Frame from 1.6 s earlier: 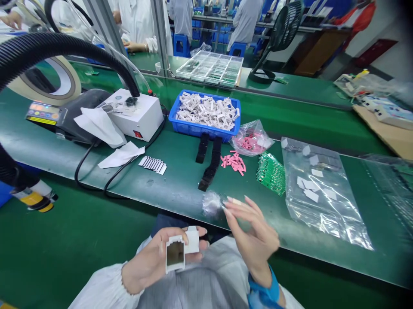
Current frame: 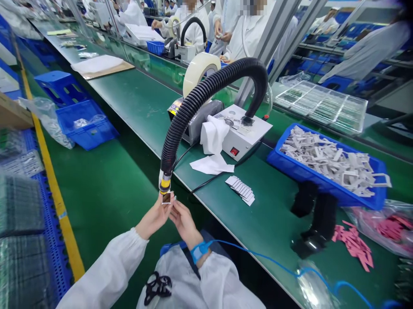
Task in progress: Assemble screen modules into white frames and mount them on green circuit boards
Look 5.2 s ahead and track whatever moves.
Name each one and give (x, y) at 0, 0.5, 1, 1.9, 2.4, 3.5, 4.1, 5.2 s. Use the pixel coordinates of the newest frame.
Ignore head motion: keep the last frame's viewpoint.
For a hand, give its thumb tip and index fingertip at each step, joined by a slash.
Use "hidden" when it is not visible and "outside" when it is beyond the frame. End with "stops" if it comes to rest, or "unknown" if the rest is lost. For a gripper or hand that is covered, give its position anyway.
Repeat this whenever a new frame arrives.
white plastic frame with screen: (166, 198) (145, 198) (137, 219) outside outside outside outside outside
white backlight panel: (173, 197) (167, 202) (159, 191) outside outside outside outside outside
left hand: (160, 196)/(168, 190) (142, 196)/(150, 191) (133, 216)/(143, 210) (288, 301)/(304, 302) outside outside outside/(330, 305) outside
right hand: (173, 200)/(169, 200) (168, 198)/(163, 202) (162, 188)/(155, 193) outside outside outside outside/(372, 308) outside

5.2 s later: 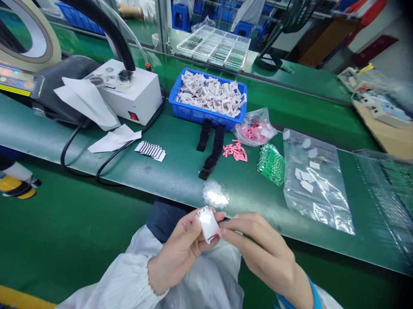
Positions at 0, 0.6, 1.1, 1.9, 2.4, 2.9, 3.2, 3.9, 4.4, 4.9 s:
white plastic frame with screen: (208, 224) (215, 225) (214, 231) (161, 228) (93, 206) (75, 204) (72, 198) (157, 200) (193, 198) (195, 199)
white backlight panel: (208, 223) (216, 225) (215, 231) hidden hidden hidden hidden hidden hidden hidden
small piece of tape: hidden hidden hidden hidden hidden (44, 117) (44, 120) (188, 184) (221, 192) hidden
left hand: (201, 217)/(213, 212) (208, 217)/(219, 210) (206, 225)/(219, 215) (146, 222)/(147, 212) (90, 206)/(90, 196) (72, 205)/(74, 194) (68, 200)/(72, 190) (149, 192)/(158, 189) (185, 189)/(196, 188) (186, 190)/(200, 185)
right hand: (235, 235)/(220, 233) (227, 238)/(222, 238) (224, 246)/(222, 247) (166, 225)/(165, 222) (79, 183)/(82, 177) (42, 107)/(44, 115) (36, 114)/(46, 122) (190, 190)/(188, 193) (219, 196)/(220, 202) (203, 207)/(203, 211)

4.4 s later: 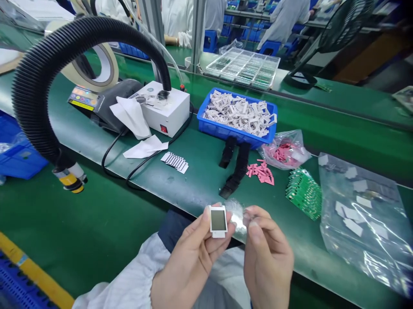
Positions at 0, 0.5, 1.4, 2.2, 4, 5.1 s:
white plastic frame with screen: (218, 221) (220, 222) (219, 222) (220, 225) (253, 262) (233, 241)
white backlight panel: hidden hidden hidden hidden (253, 261) (233, 240)
left hand: (210, 209)/(222, 210) (211, 210)/(226, 208) (210, 210)/(225, 211) (211, 213)/(226, 215) (253, 258)/(265, 257) (226, 232)/(236, 225)
right hand: (246, 224)/(246, 230) (228, 233)/(228, 237) (224, 231)/(224, 234) (223, 230)/(235, 218) (261, 286)/(247, 275) (303, 225)/(300, 223)

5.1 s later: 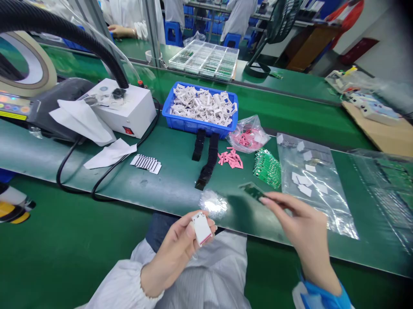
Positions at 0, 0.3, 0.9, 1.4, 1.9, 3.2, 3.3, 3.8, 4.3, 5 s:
white plastic frame with screen: (202, 229) (206, 229) (200, 241) (200, 245) (202, 247) hidden hidden hidden (203, 228) hidden
green circuit board: (254, 191) (223, 223) (207, 232) (209, 238) (210, 239) (196, 228) (195, 229) (197, 238) (192, 230) (288, 87)
left hand: (194, 223)/(205, 213) (200, 226)/(208, 213) (199, 237)/(211, 226) (202, 245)/(218, 232) (205, 252)/(218, 230) (193, 238)/(207, 222) (193, 241)/(207, 224) (195, 254)/(202, 227) (201, 231)/(210, 227) (175, 173)/(178, 170)
right hand: (262, 199)/(262, 197) (232, 226)/(231, 228) (214, 237)/(224, 227) (213, 244)/(226, 233) (212, 251)/(222, 235) (227, 245)/(207, 268) (224, 246)/(206, 272) (201, 255)/(210, 272) (202, 245)/(206, 233) (278, 107)/(282, 109)

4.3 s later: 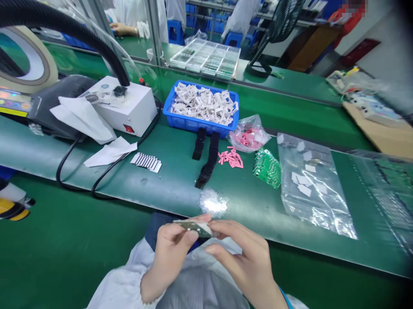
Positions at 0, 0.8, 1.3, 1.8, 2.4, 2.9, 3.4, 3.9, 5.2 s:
green circuit board: (193, 227) (291, 87) (217, 80) (162, 75) stops
dark glass screen: hidden (201, 184) (201, 184) (201, 184) (201, 184) (202, 179) (210, 252) (217, 270) (184, 224)
left hand: (202, 229)/(210, 224) (176, 171)/(178, 168) unknown
right hand: (203, 242)/(207, 230) (280, 106)/(284, 108) unknown

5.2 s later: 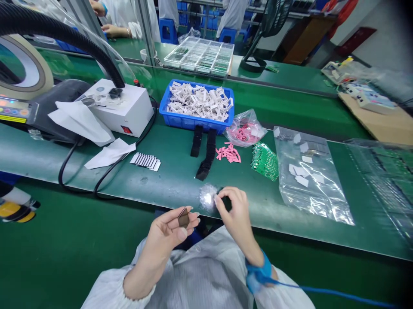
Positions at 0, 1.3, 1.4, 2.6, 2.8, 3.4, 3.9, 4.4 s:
dark glass screen: (184, 219) (212, 252) (212, 253) (200, 222) (210, 221) (227, 193) (229, 190) (251, 198)
empty white plastic frame: hidden hidden hidden hidden hidden hidden (185, 97) (233, 195)
left hand: (187, 227)/(188, 207) (215, 272)/(226, 238) (217, 275)/(227, 238) (206, 235)/(201, 202) (210, 233)/(205, 196) (195, 123)/(189, 116) (192, 102)/(187, 105) (237, 207)/(233, 185)
right hand: (221, 199)/(220, 202) (224, 238)/(222, 246) (224, 238)/(221, 246) (210, 206)/(205, 200) (213, 226)/(211, 203) (233, 197)/(233, 189) (234, 195)/(233, 189) (256, 205)/(250, 195)

